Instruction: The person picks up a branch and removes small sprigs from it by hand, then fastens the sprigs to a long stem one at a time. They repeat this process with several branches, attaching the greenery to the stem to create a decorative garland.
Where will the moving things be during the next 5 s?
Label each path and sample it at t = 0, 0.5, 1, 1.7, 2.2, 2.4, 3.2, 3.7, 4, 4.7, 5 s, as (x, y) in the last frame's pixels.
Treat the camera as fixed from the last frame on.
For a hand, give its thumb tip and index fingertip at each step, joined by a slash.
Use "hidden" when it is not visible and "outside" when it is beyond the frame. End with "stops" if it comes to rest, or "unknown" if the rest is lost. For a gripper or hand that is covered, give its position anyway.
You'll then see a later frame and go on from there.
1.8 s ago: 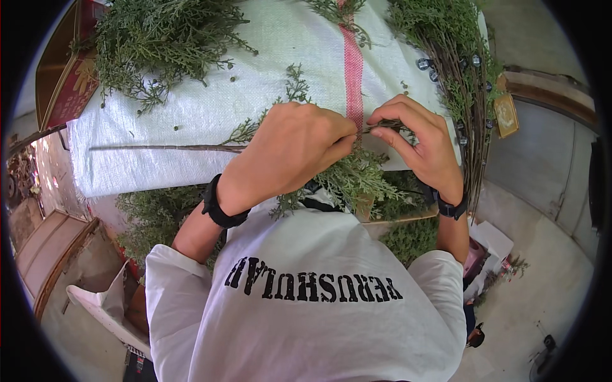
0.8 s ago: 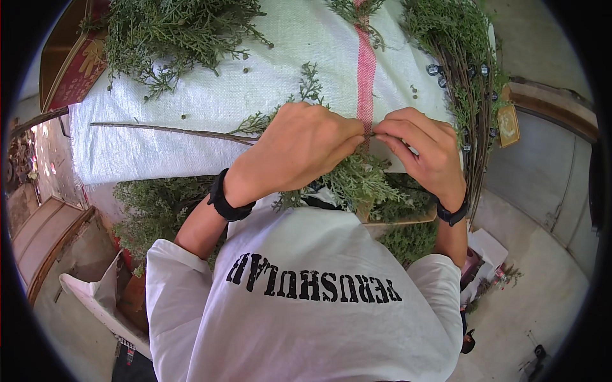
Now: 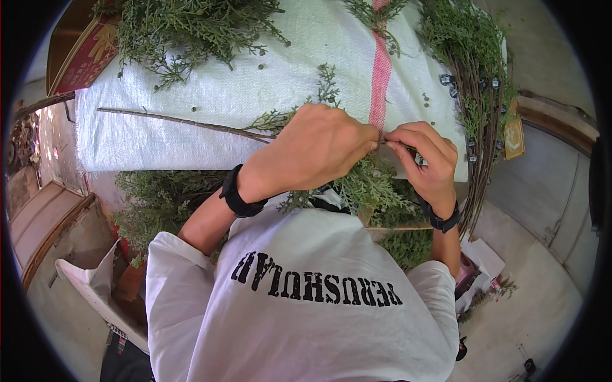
long brown stem with green sprigs: (330, 158) (329, 155) (308, 167) (318, 147) (333, 143) (333, 141) (335, 142) (334, 142) (334, 141) (327, 149) (324, 149)
left hand: (369, 147)/(365, 142) (366, 148)/(359, 144) (344, 191)/(357, 180) (364, 138)/(354, 133) (368, 117)/(366, 119) (368, 122)/(371, 115) (364, 123)/(369, 112) (365, 124)/(370, 114) (364, 126)/(370, 116) (367, 134)/(362, 129) (360, 128)/(358, 119)
right hand: (393, 144)/(395, 136) (394, 148)/(394, 140) (427, 52)/(417, 29) (489, 15)/outside (450, 110)/(449, 97) (395, 134)/(398, 119) (388, 132)/(398, 120) (390, 132)/(397, 122) (391, 135)/(399, 124) (391, 136)/(400, 120) (408, 135)/(421, 123)

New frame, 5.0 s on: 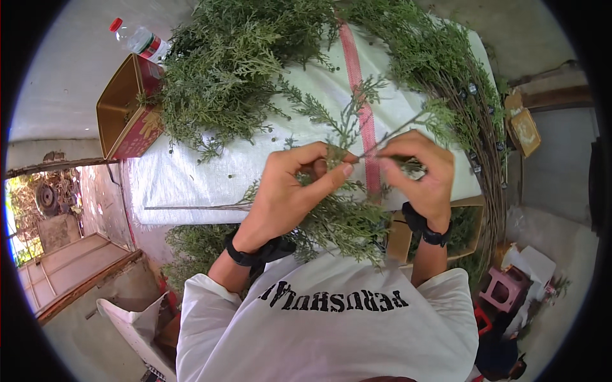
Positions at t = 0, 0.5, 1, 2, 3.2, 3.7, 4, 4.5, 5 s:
long brown stem with green sprigs: (320, 193) (341, 188) (338, 191) (330, 188) (358, 205) (348, 203) (346, 200) (337, 194) (325, 192)
left hand: (344, 172)/(344, 166) (374, 180)/(374, 167) (375, 183)/(375, 171) (363, 185)/(366, 170) (409, 207)/(400, 193) (404, 206)/(396, 192) (403, 205)/(394, 191) (390, 215)/(404, 204) (383, 211)/(397, 197)
right hand: (384, 168)/(390, 155) (402, 179)/(406, 168) (401, 182)/(407, 172) (398, 186)/(402, 177) (441, 191)/(440, 181) (436, 192)/(437, 183) (435, 192)/(435, 184) (442, 205)/(444, 190) (428, 212)/(434, 193)

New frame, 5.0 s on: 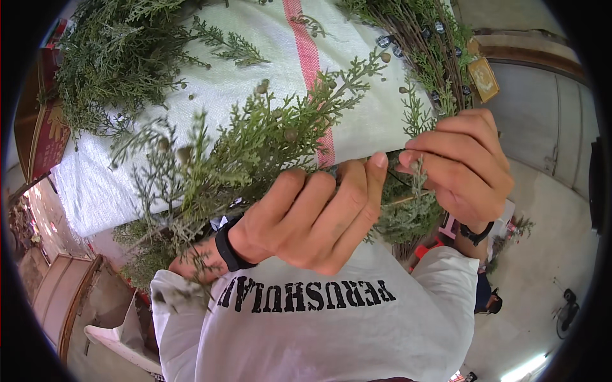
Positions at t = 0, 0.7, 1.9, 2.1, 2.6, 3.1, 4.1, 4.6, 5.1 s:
long brown stem with green sprigs: (263, 158) (242, 167) (172, 267) (177, 272) (214, 317) (196, 312) (283, 188) (269, 151) (279, 165)
small green cypress sprig: (231, 46) (231, 46) (231, 46) (231, 46) (231, 46) (231, 46) (305, 38) (331, 66) (344, 80)
left hand: (348, 174)/(366, 154) (327, 183)/(341, 162) (217, 237)/(212, 225) (222, 244)/(217, 236) (242, 281)/(237, 277) (224, 278)/(218, 278) (264, 168)/(267, 105) (263, 117)/(249, 88) (271, 136)/(267, 129)
right hand: (406, 170)/(419, 147) (540, 134)/(525, 132) unknown

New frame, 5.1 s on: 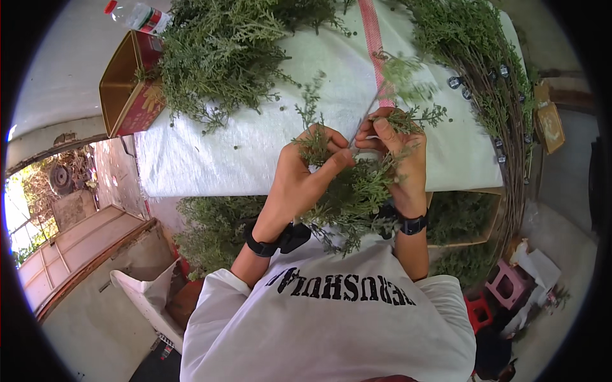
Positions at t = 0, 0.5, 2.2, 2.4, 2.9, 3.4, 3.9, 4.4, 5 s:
long brown stem with green sprigs: (346, 181) (335, 193) (328, 196) (322, 192) (307, 187) (321, 186) (345, 178) (341, 188) (338, 187)
small green cypress sprig: (409, 118) (399, 128) (395, 154) (389, 152) hidden hidden hidden hidden hidden
small green cypress sprig: hidden hidden hidden hidden (275, 23) (416, 22) (485, 175) (421, 164) (417, 166)
left hand: (344, 156)/(342, 149) (334, 179)/(327, 164) (337, 168)/(333, 154) (330, 166)/(329, 152) (310, 169)/(312, 161) (316, 179)/(318, 172) (344, 161)/(348, 149) (351, 163)/(353, 150) (349, 169)/(342, 158)
right hand: (377, 120)/(370, 114) (364, 140)/(357, 137) (349, 170)/(354, 157) (344, 175)/(347, 156) (299, 29)/(306, 33) (435, 80)/(415, 62) (454, 162)/(461, 142) (378, 162)/(386, 147) (380, 157)/(383, 144)

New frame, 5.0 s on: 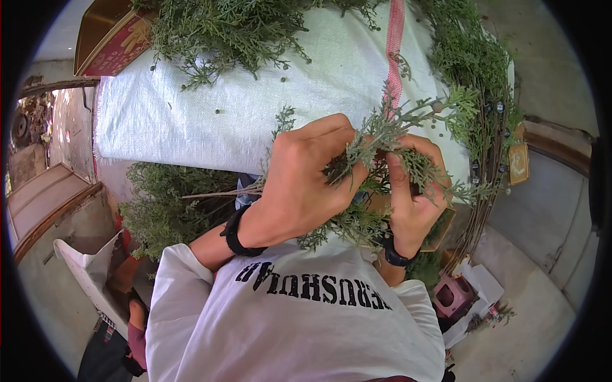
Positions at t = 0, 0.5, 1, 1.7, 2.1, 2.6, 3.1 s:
long brown stem with green sprigs: (339, 177) (340, 173) (328, 169) (308, 206) (338, 202) (360, 199) (360, 195)
small green cypress sprig: hidden hidden hidden (313, 4) (424, 122) (422, 174) (417, 170)
left hand: (355, 161)/(352, 147) (357, 159)/(354, 145) (335, 150)/(338, 145) (327, 196)/(332, 184) (351, 205)/(358, 188) (370, 199)/(366, 185) (372, 193)/(351, 184)
right hand: (389, 155)/(397, 143) (386, 156)/(394, 141) (418, 110)/(419, 89) (343, 25)/(342, 14) (413, 146)/(405, 109) (417, 187)/(414, 164) (407, 187)/(419, 160)

